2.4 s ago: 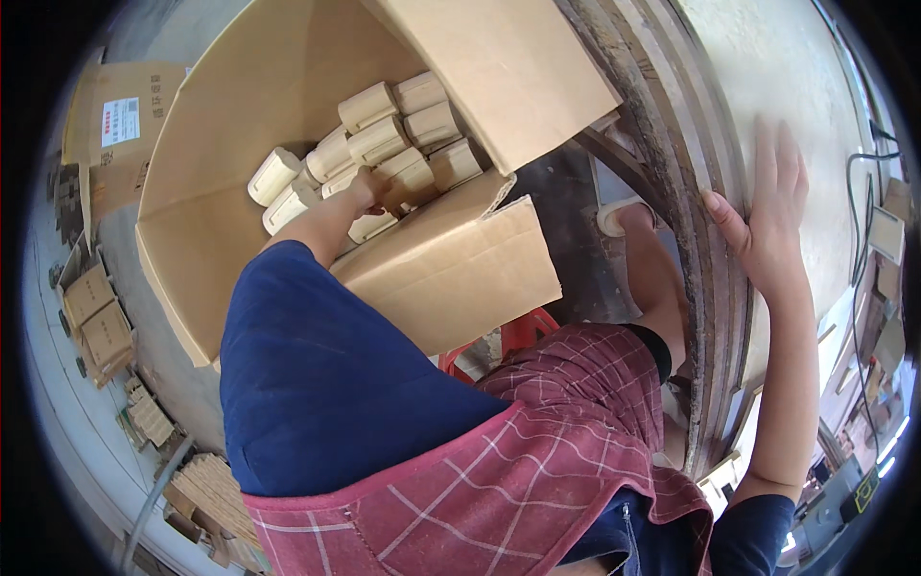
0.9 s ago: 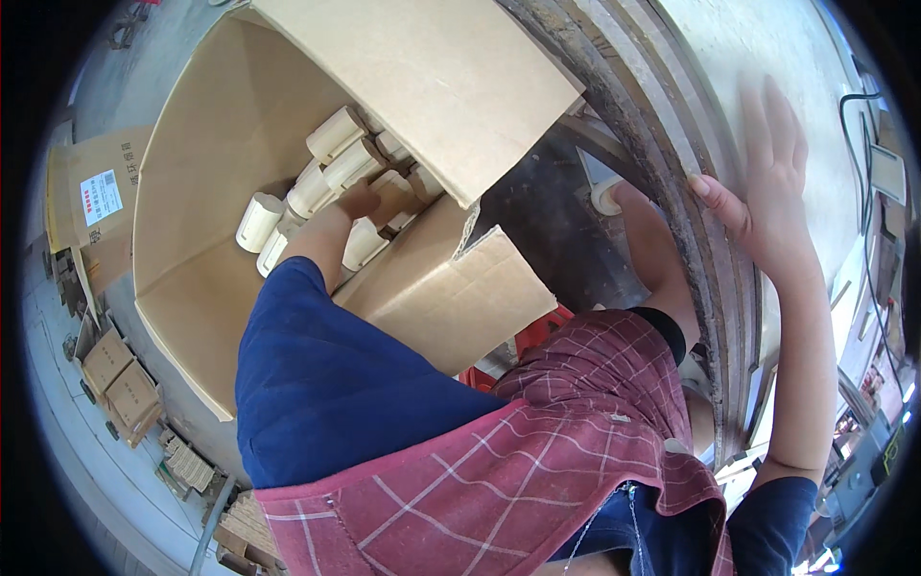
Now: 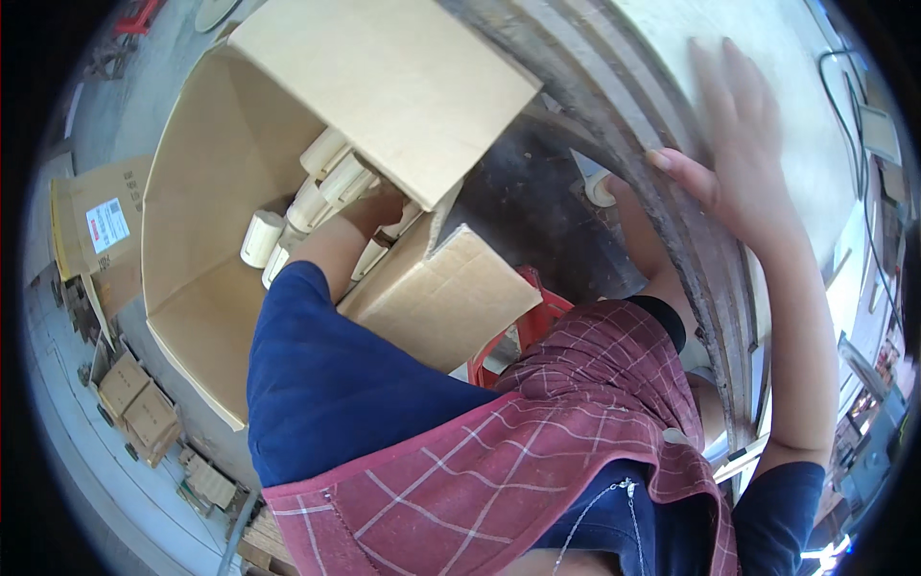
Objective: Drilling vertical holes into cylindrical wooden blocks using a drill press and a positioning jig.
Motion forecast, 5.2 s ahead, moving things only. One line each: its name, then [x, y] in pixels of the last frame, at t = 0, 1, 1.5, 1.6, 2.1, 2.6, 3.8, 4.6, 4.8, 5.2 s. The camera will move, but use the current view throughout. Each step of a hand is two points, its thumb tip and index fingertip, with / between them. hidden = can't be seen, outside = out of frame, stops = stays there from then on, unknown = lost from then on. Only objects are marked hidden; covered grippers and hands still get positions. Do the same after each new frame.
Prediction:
cylindrical wooden block: hidden hidden hidden hidden hidden hidden [643, 447] [736, 514] [741, 486] [746, 455]
wooden positioning jig with slotted metal guide: hidden [755, 449] [755, 449] [755, 449] [755, 449] [755, 449] [767, 456] [782, 476] [782, 476] [768, 420]
left hand: [398, 204]/[403, 184] [611, 386]/[631, 351] [715, 449]/[753, 426] [720, 453]/[763, 435] [756, 440]/[786, 428] [768, 443]/[796, 423] [738, 461]/[773, 447] [703, 538]/[782, 479] [713, 508]/[777, 454] [735, 481]/[769, 414]
right hand: [653, 152]/[693, 42] [644, 406]/[656, 373] [728, 483]/[733, 485] [707, 488]/[710, 489] [596, 449]/[593, 447] [584, 428]/[578, 427] [642, 459]/[647, 457] [746, 517]/[759, 495] [768, 509]/[780, 500] [795, 427]/[800, 415]

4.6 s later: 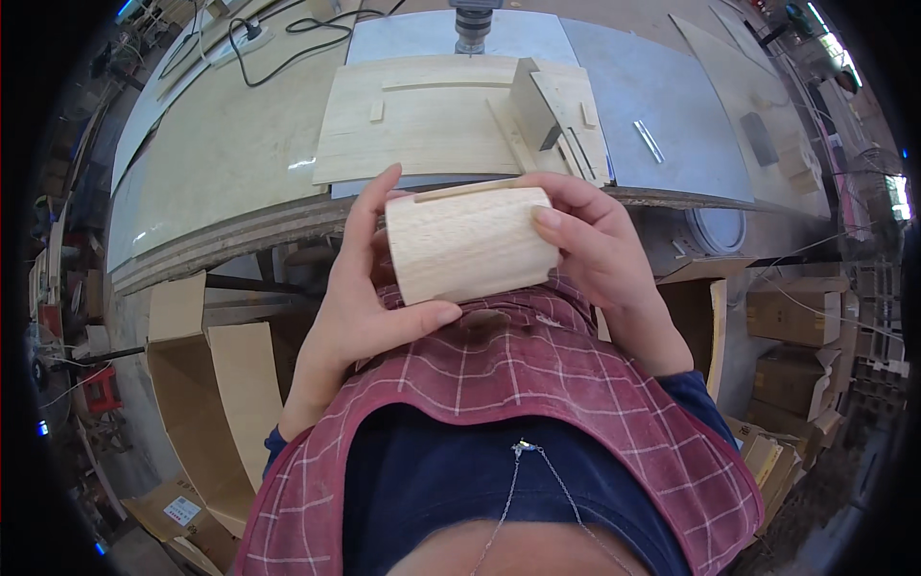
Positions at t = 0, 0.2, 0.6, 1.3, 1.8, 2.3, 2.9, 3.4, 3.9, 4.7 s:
cylindrical wooden block: [469, 245] [406, 238] [380, 227] [394, 184] [432, 172] [444, 163] [477, 113] [450, 97] [445, 96] [443, 98]
wooden positioning jig with slotted metal guide: [547, 137] [547, 137] [553, 150] [514, 161] [515, 161] [532, 161] [541, 121] [514, 100] [510, 105] [506, 103]
left hand: [454, 317]/[393, 172] [402, 288]/[362, 189] [359, 255]/[344, 199] [359, 155]/[367, 173] [381, 137]/[405, 170] [444, 198]/[392, 149] [480, 148]/[421, 103] [454, 120]/[401, 83] stops
right hand: [536, 216]/[513, 188] [547, 166]/[512, 144] [573, 105]/[533, 101] [537, 151]/[538, 124] [533, 149]/[534, 122] [573, 168]/[594, 137] [563, 122]/[586, 108] [535, 103]/[565, 90] [537, 111]/[567, 81] outside

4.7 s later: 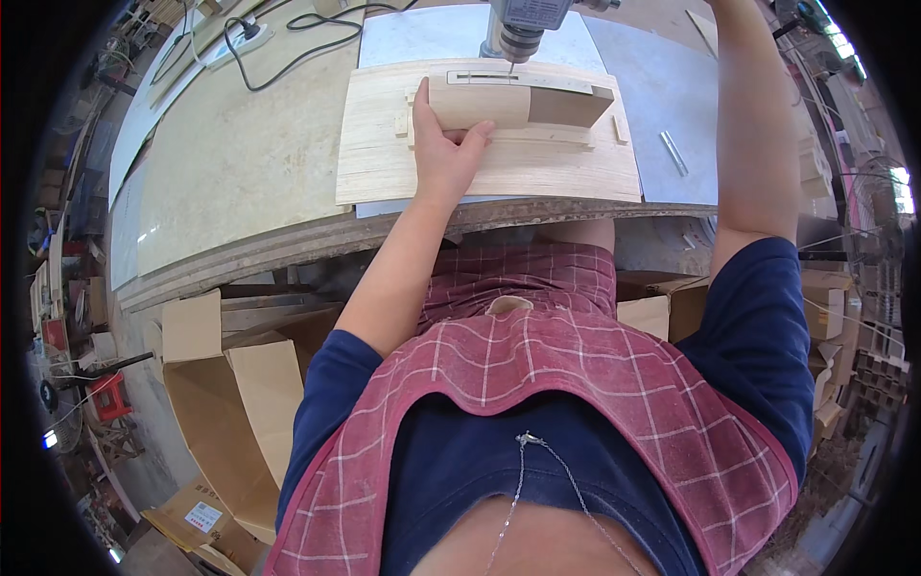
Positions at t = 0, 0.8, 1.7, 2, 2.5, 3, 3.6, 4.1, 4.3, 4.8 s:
cylindrical wooden block: [479, 102] [487, 99] [478, 100] [490, 99] [516, 99] [514, 100] [514, 101] [512, 101] [519, 99] [454, 168]
wooden positioning jig with slotted metal guide: [543, 108] [549, 106] [541, 107] [552, 106] [577, 111] [573, 111] [573, 112] [573, 112] [579, 112] [566, 172]
metal drill press feed lever: hidden [633, 9] [623, 34] [622, 35] [620, 36] [619, 37] [623, 34] hidden hidden hidden
left hand: [489, 125]/[432, 84] [493, 125]/[431, 82] [488, 127]/[424, 84] [496, 125]/[436, 78] [524, 128]/[463, 78] [523, 130]/[460, 82] [521, 129]/[460, 81] [514, 132]/[460, 80] [505, 127]/[463, 70] [431, 202]/[389, 132]
right hand: outside [652, 15]/[651, 14] [616, 62]/[618, 66] outside outside/[678, 9] [610, 71]/[611, 77] [614, 65]/[619, 61] outside [644, 7]/outside [629, 148]/[626, 135]

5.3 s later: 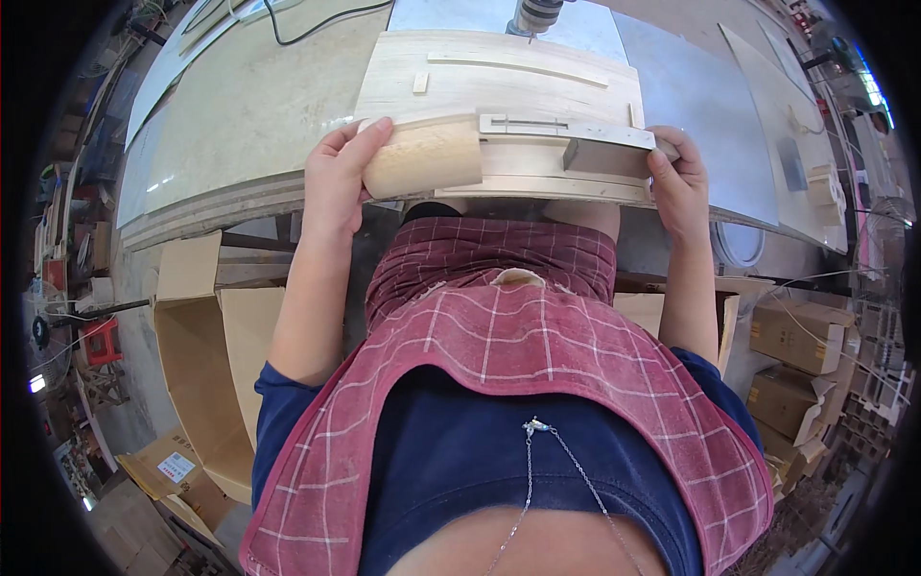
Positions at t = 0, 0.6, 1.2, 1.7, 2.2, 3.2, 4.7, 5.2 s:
cylindrical wooden block: [420, 156] [501, 124] [515, 73] [499, 71] [500, 72] [503, 70] [533, 77] [534, 77]
wooden positioning jig with slotted metal guide: [570, 156] [568, 135] [573, 87] [560, 85] [559, 87] [563, 87] [591, 95] [593, 94]
left hand: [385, 121]/[382, 125] [451, 97]/[461, 95] [504, 81]/[462, 47] [505, 97]/[452, 48] [502, 95]/[449, 49] [507, 94]/[454, 47] [534, 100]/[481, 52] [534, 101]/[481, 52]
right hand: [649, 154]/[648, 131] [616, 127]/[619, 107] [586, 91]/[610, 71] [581, 89]/[611, 55] unknown

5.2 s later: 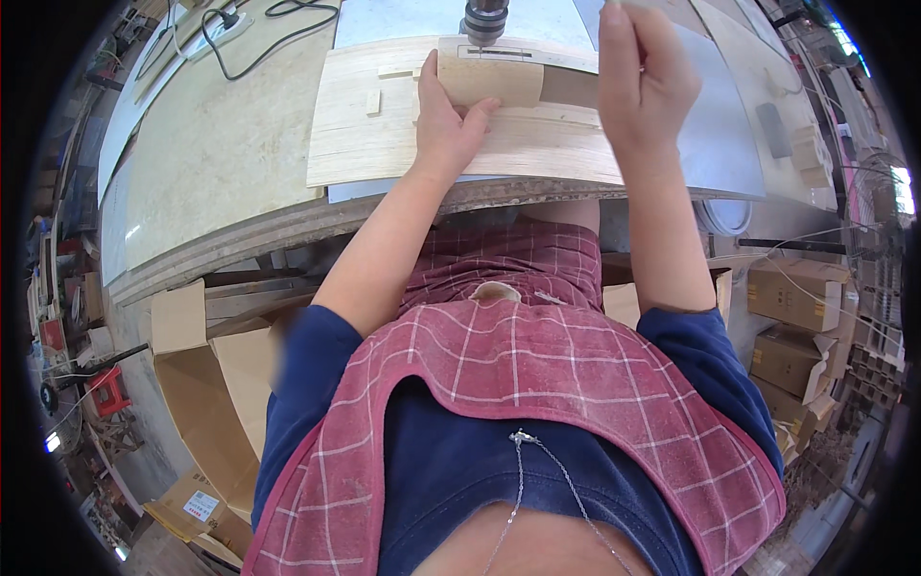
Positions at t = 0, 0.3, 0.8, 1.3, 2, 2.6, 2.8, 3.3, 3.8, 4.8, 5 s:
cylindrical wooden block: [491, 78] [492, 77] [493, 76] [492, 77] [416, 124] [371, 170] [430, 168] [479, 110] [459, 76] [457, 76] [451, 76]
wooden positioning jig with slotted metal guide: [555, 88] [553, 87] [556, 87] [556, 89] [544, 132] [523, 151] [521, 156] [547, 115] [524, 83] stops
left hand: [494, 104]/[432, 59] [496, 105]/[434, 60] [497, 104]/[436, 59] [494, 104]/[435, 59] [401, 156]/[363, 89] [329, 149]/[322, 138] [368, 138]/[369, 130] [453, 115]/[421, 81] [453, 97]/[406, 62] [459, 103]/[401, 60] [457, 104]/[400, 61]
right hand: [614, 11]/[611, 34] [577, 46]/[575, 47] [579, 50]/[585, 45] unknown

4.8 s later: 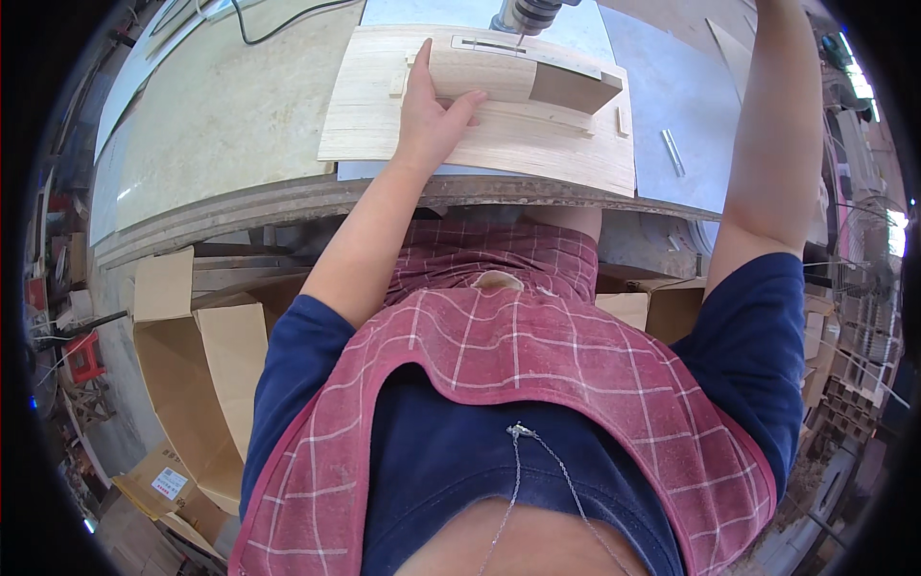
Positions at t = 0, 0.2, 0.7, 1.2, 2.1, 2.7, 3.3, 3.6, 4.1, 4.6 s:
cylindrical wooden block: [484, 71] [478, 69] [486, 66] [481, 69] [487, 72] [517, 76] [521, 76] stops
wooden positioning jig with slotted metal guide: [547, 88] [542, 86] [548, 86] [544, 87] [550, 89] [579, 94] [580, 94] [578, 92] [582, 96] [587, 96]
metal drill press feed lever: hidden hidden hidden [631, 28] hidden hidden [635, 27] [628, 30] outside hidden
left hand: [482, 97]/[430, 47] [481, 98]/[429, 48] [482, 95]/[433, 45] [482, 95]/[430, 45] [488, 98]/[436, 50] [518, 101]/[462, 50] [519, 103]/[466, 52] [522, 103]/[466, 52] [523, 102]/[471, 51] [512, 95]/[473, 44]

